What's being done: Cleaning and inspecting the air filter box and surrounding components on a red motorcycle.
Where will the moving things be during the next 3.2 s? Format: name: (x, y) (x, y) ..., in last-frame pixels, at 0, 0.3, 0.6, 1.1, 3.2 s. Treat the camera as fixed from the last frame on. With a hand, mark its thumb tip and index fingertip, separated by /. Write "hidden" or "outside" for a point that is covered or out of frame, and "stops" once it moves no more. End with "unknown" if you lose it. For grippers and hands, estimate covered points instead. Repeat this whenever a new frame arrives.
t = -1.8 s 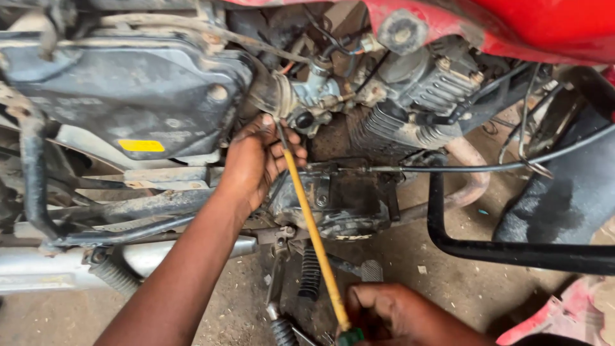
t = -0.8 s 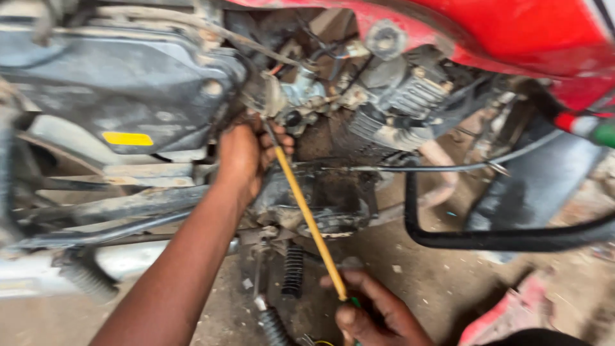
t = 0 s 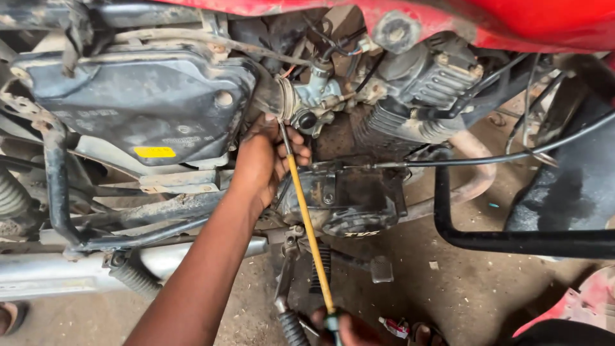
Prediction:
left hand: (270, 118)/(287, 124) (267, 121)/(282, 123) (270, 120)/(284, 121) (269, 122)/(284, 126) outside
right hand: (343, 321)/(321, 323) (355, 316)/(341, 303) (346, 310)/(342, 297) (363, 306)/(328, 292) (362, 304)/(342, 273)

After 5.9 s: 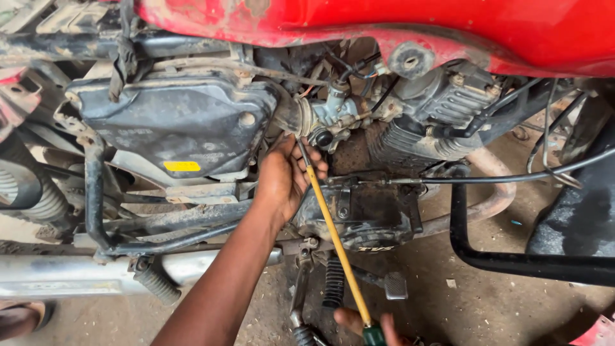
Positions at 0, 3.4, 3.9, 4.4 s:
long yellow screwdriver with green handle: (336, 242) (328, 237) (323, 237) (322, 239)

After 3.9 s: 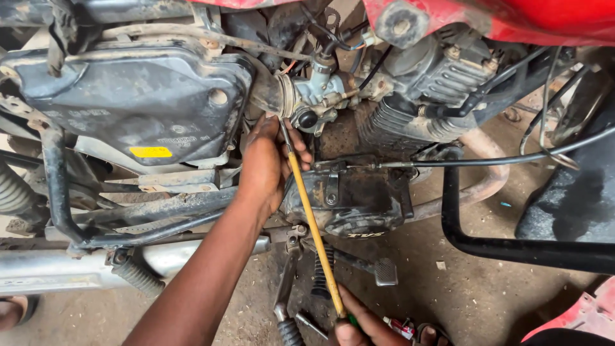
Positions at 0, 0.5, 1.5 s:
right hand: (349, 327)/(341, 293) (339, 337)/(334, 297) (370, 310)/(339, 303)

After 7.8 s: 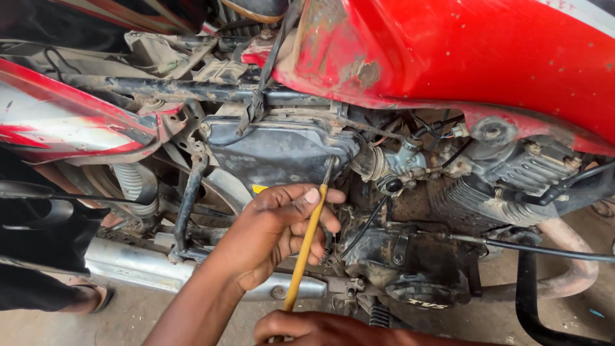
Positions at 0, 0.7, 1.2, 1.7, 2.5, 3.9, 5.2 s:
left hand: (317, 196)/(337, 200) (318, 189)/(343, 202) (322, 196)/(322, 212) (321, 195)/(324, 207) (316, 186)/(333, 202) (316, 191)/(326, 206) (316, 187)/(333, 203)
right hand: outside outside outside outside outside outside outside/(280, 336)

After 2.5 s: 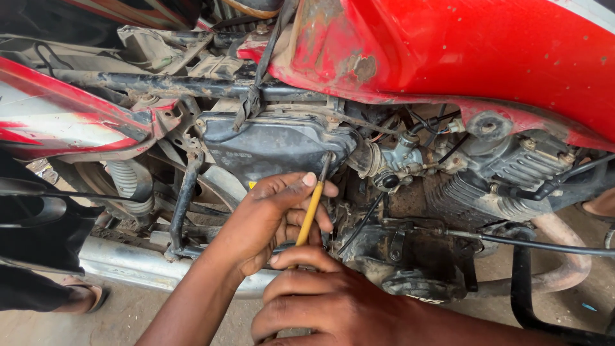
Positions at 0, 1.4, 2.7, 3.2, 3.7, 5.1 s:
long yellow screwdriver with green handle: (297, 261) (300, 262) (292, 261) (289, 263) (289, 264) (288, 299)
left hand: (311, 177)/(328, 194) (312, 182)/(321, 198) (312, 178)/(329, 195) (315, 183)/(320, 200) (312, 185)/(308, 198) (311, 222)/(317, 208)
right hand: outside outside (283, 337)/(275, 324) (274, 337)/(260, 324) (278, 336)/(262, 315) outside/(275, 332)

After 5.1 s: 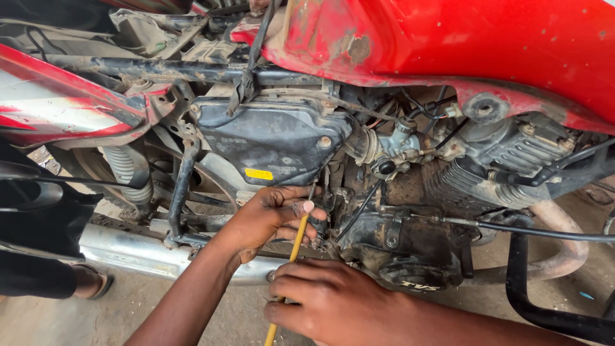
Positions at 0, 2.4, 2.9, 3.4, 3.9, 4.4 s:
right hand: (293, 335)/(274, 314) (309, 284)/(295, 274) (297, 294)/(295, 284) (294, 308)/(286, 296) (296, 293)/(271, 286) (295, 303)/(282, 294)

